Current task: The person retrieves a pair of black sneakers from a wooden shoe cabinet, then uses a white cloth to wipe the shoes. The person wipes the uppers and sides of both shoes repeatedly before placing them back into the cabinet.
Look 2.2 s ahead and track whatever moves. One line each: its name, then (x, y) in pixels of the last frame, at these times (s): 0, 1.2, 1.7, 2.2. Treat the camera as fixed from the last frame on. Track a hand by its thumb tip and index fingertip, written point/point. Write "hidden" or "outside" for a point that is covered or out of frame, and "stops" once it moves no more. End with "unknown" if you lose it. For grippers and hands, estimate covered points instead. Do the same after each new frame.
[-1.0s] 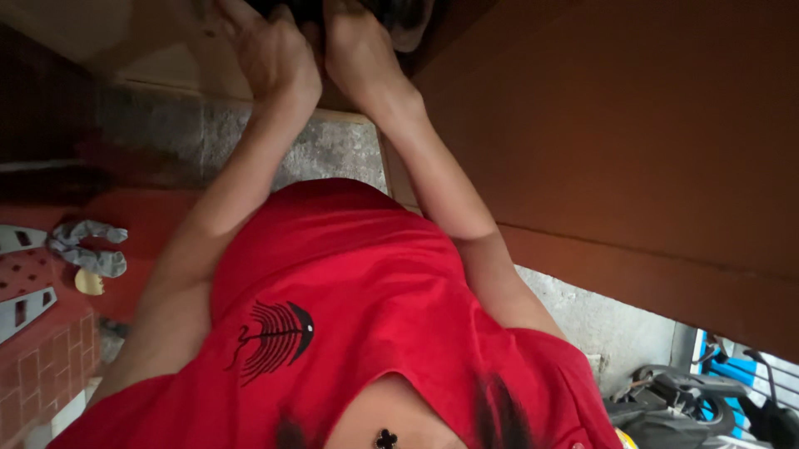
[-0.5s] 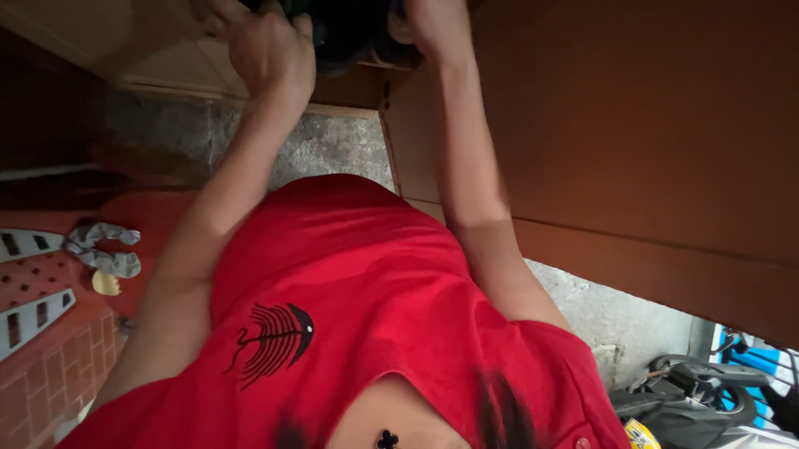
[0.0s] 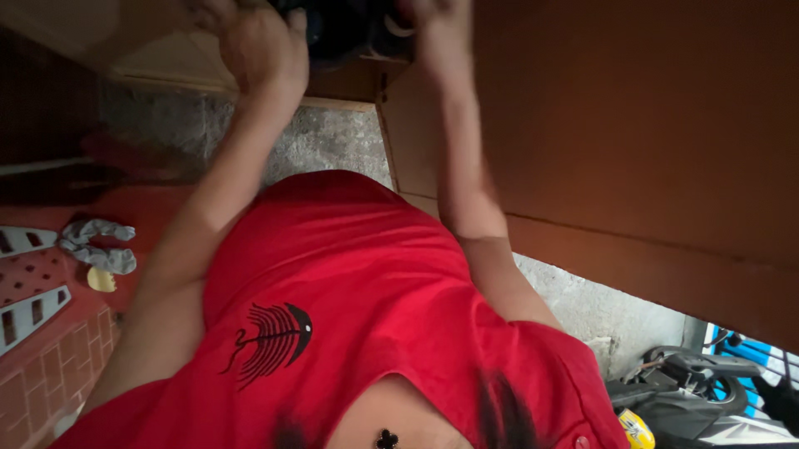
left hand: (301, 19)/(268, 33) outside unknown
right hand: outside (376, 12)/outside (359, 6)/(352, 2) (350, 2)/(347, 6)

